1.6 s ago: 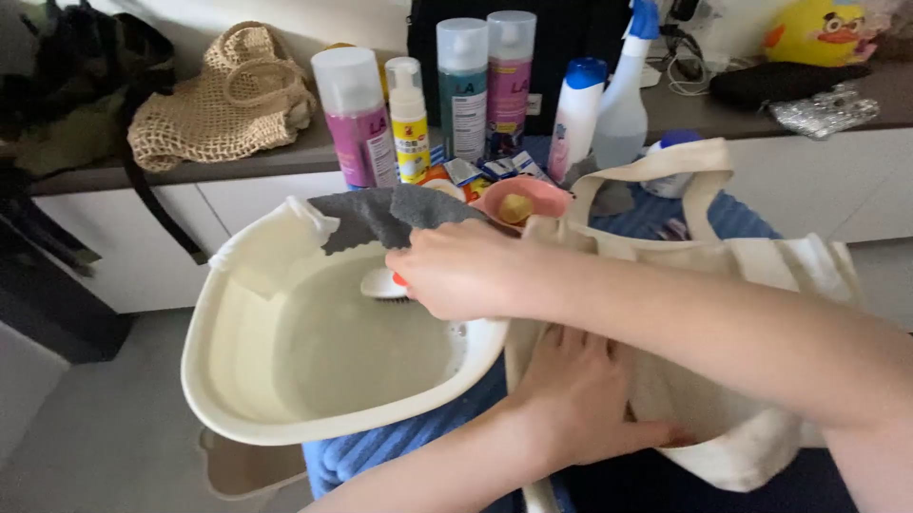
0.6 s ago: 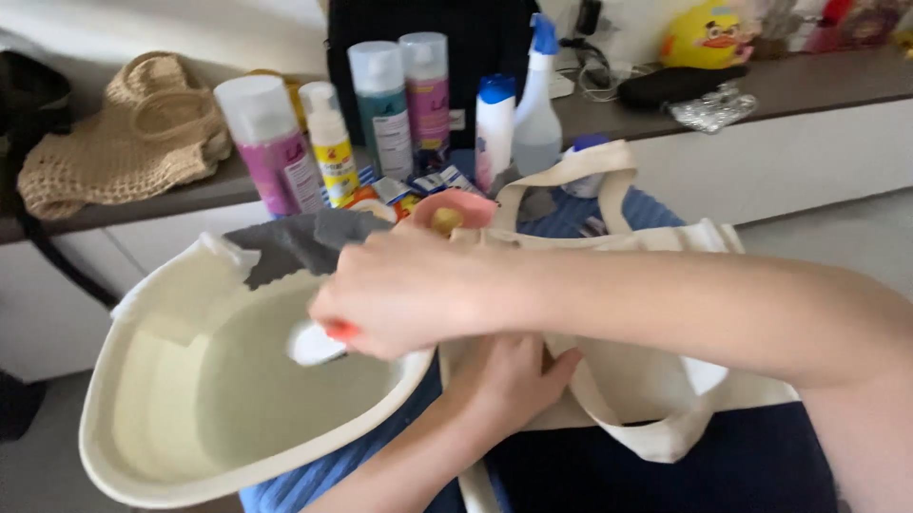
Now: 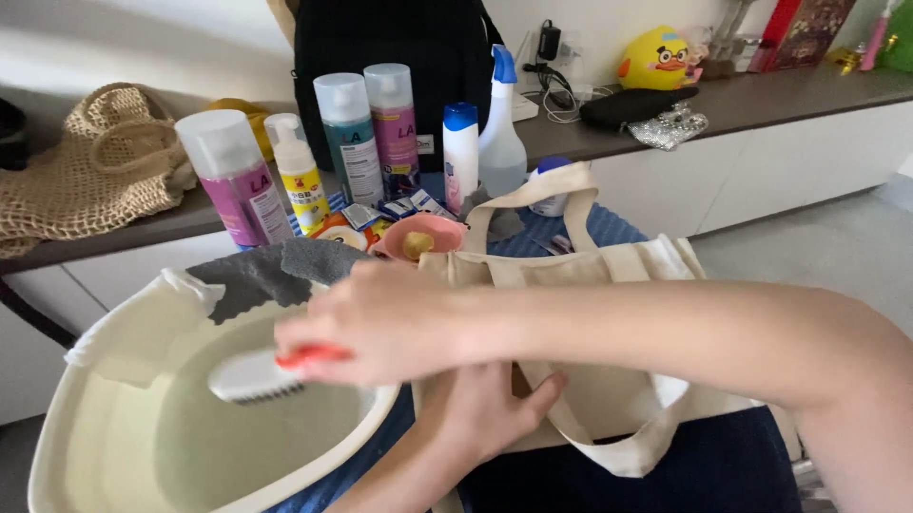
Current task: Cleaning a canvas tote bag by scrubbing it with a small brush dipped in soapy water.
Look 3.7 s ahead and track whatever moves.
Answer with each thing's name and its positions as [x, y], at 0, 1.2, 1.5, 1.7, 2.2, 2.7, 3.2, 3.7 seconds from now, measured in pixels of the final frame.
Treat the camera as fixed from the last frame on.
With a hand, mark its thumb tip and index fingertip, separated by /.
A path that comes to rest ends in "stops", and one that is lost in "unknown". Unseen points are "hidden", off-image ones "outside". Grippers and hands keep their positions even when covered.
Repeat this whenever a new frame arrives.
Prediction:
small white scrub brush with red handle: [280, 366] [522, 274] [520, 269] [521, 306] [534, 295] [518, 262] [525, 302] [551, 339]
cream and navy canvas tote bag: [592, 406] [590, 379] stops
left hand: [561, 374]/[511, 310] [570, 413]/[515, 349] [568, 414]/[512, 353] [566, 414]/[513, 353] [564, 413]/[509, 360] [564, 413]/[508, 355] [567, 418]/[522, 372] [583, 448]/[573, 443]
right hand: [296, 366]/[298, 366] [532, 285]/[525, 274] [531, 279]/[526, 270] [534, 317]/[540, 312] [550, 308]/[537, 311] [532, 274]/[525, 267] [541, 315]/[530, 315] [569, 350]/[563, 352]

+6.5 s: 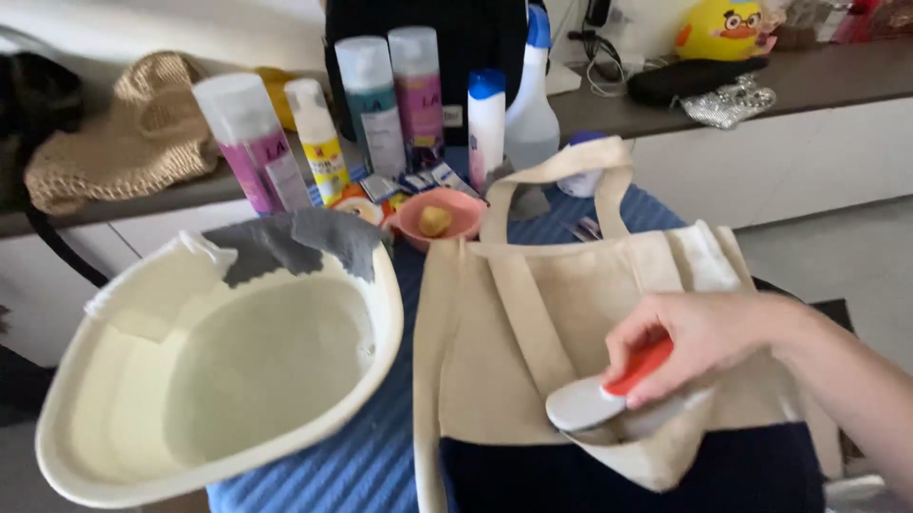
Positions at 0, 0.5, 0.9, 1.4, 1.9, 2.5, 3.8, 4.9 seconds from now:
small white scrub brush with red handle: [609, 388] [585, 358] [613, 404] [589, 397] [583, 394] [576, 379] [534, 288] [551, 345]
right hand: [629, 403]/[627, 394] [610, 388]/[592, 373] [637, 425]/[609, 411] [610, 423]/[571, 407] [591, 412]/[584, 411] [588, 396]/[565, 393] [536, 309]/[528, 302] [561, 365]/[560, 369]

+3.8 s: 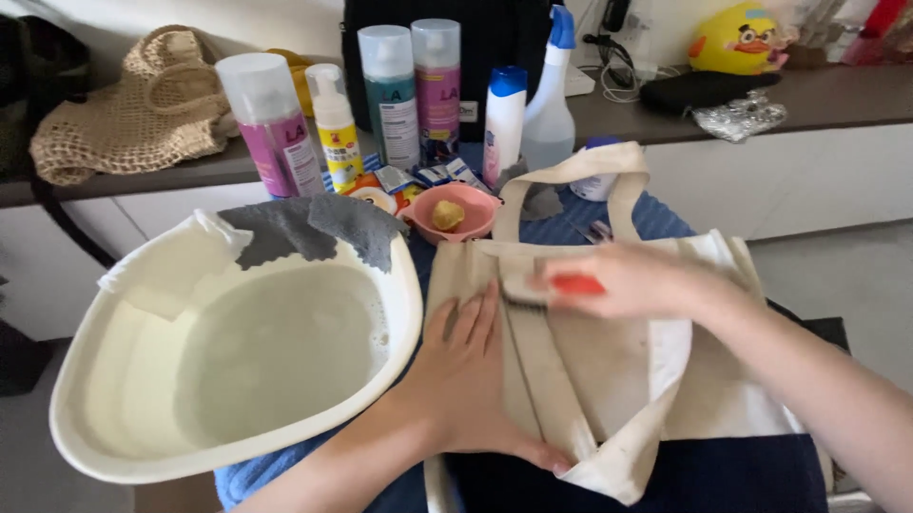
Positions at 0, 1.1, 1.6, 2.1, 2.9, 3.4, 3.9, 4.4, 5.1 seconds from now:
small white scrub brush with red handle: [551, 284] [567, 340] [530, 249] [596, 394] [278, 347] [286, 321] [247, 287] [296, 323] [614, 285]
cream and navy canvas tote bag: [616, 388] [617, 391] [621, 393] [622, 401] [573, 416] [586, 405] [591, 401] [601, 400] [598, 397]
left hand: [563, 475]/[497, 295] [565, 474]/[495, 297] [566, 474]/[495, 295] [563, 482]/[495, 295] [541, 434]/[500, 290] [550, 436]/[512, 353] [535, 340]/[525, 320] [526, 320]/[511, 322] [516, 336]/[505, 245]
right hand: [552, 305]/[543, 297] [576, 361]/[574, 364] [529, 265]/[521, 248] [601, 415]/[578, 403] [265, 348]/[278, 340] [279, 329]/[286, 309] [261, 303]/[265, 291] [298, 321]/[298, 316] [600, 329]/[601, 317]

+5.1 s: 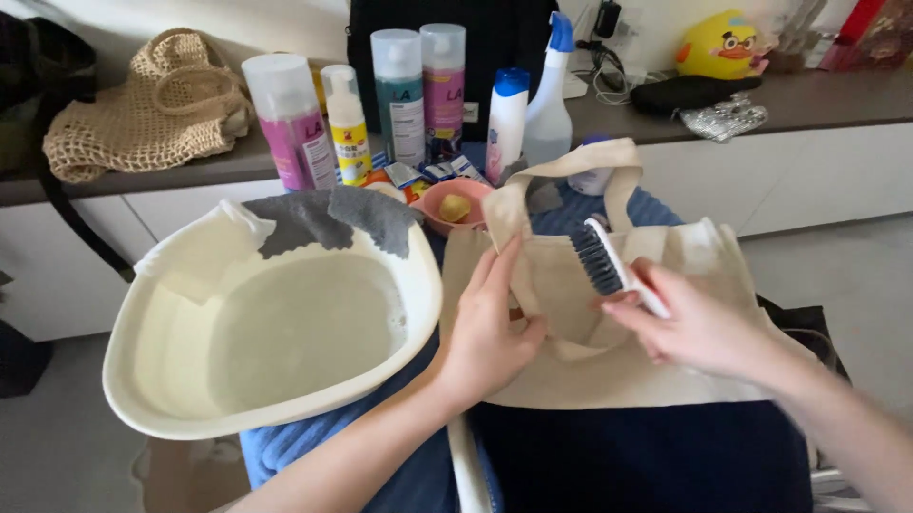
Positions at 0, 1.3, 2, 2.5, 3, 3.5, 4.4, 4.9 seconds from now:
small white scrub brush with red handle: [622, 272] [666, 300] [711, 326] [587, 310] [582, 344] [588, 345] [606, 345] [574, 337]
left hand: [535, 318]/[524, 235] [485, 320]/[487, 325] [540, 369]/[548, 331] [569, 414]/[564, 371] [565, 419]/[567, 374] stops
right hand: [610, 312]/[611, 303] [649, 368]/[679, 322] [693, 380]/[729, 359] [602, 339]/[594, 304] [588, 359]/[600, 365] [587, 355]/[603, 364] [609, 354]/[625, 368] [575, 346]/[592, 359]

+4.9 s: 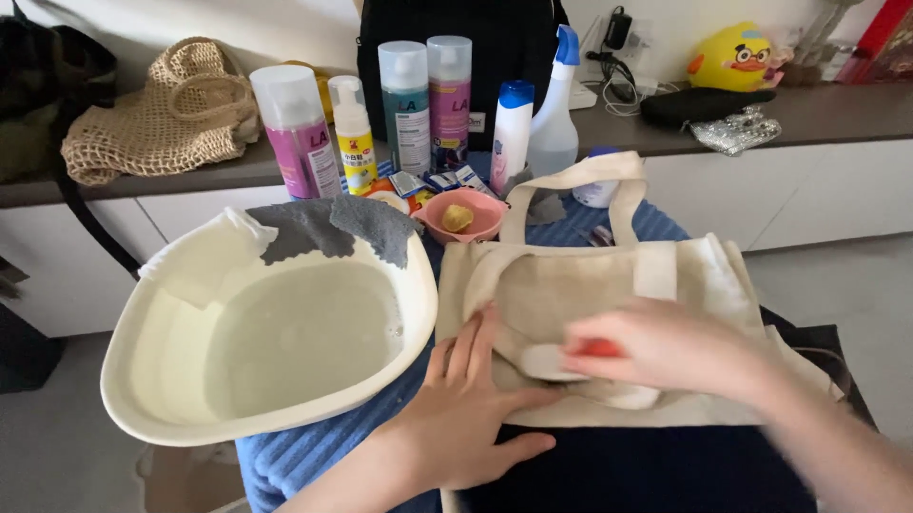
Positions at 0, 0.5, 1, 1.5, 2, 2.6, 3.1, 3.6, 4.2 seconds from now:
small white scrub brush with red handle: [571, 356] [560, 342] [596, 355] [659, 388] [704, 360] [616, 333] [317, 304] [270, 265] [307, 299]
left hand: [551, 440]/[562, 396] [549, 441]/[560, 391] [547, 442]/[560, 393] [551, 441]/[563, 396] [635, 394]/[605, 365] [534, 383]/[538, 363] [540, 409]/[553, 393] [522, 396]/[539, 370] [512, 362]/[538, 356]
right hand: [571, 365]/[589, 379] [564, 353]/[578, 364] [591, 362]/[602, 370] [659, 401]/[671, 417] [697, 408]/[699, 358] [631, 350]/[629, 345] [334, 311]/[349, 311] [289, 277]/[285, 258] [315, 313]/[322, 304]

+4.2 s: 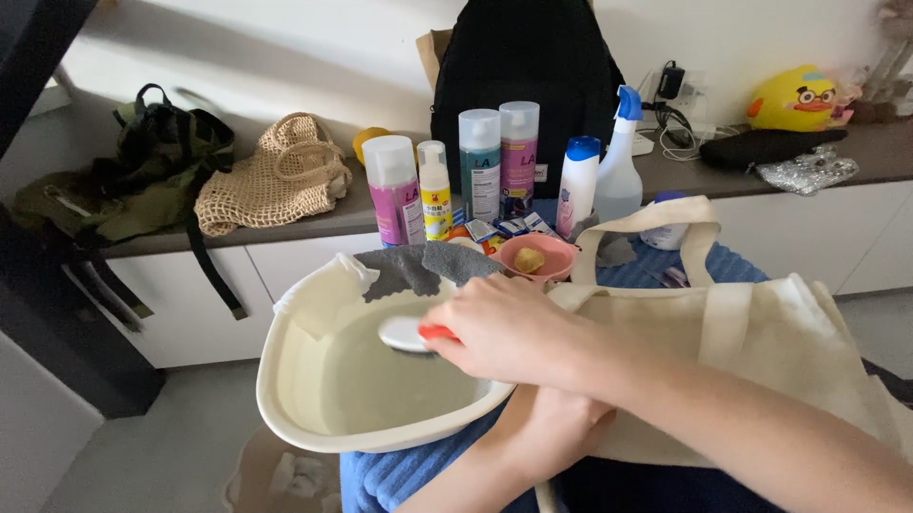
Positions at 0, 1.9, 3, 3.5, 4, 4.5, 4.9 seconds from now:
small white scrub brush with red handle: [422, 333] [697, 454] [705, 469] [708, 452] [737, 379] [744, 421] [732, 471]
cream and navy canvas tote bag: [692, 429] [714, 429] [710, 433] stops
right hand: [432, 345]/[432, 339] [722, 503]/[683, 470] [722, 487]/[682, 442] [739, 474]/[681, 414] [743, 407]/[703, 366] [762, 443]/[717, 394] [751, 490]/[678, 429]

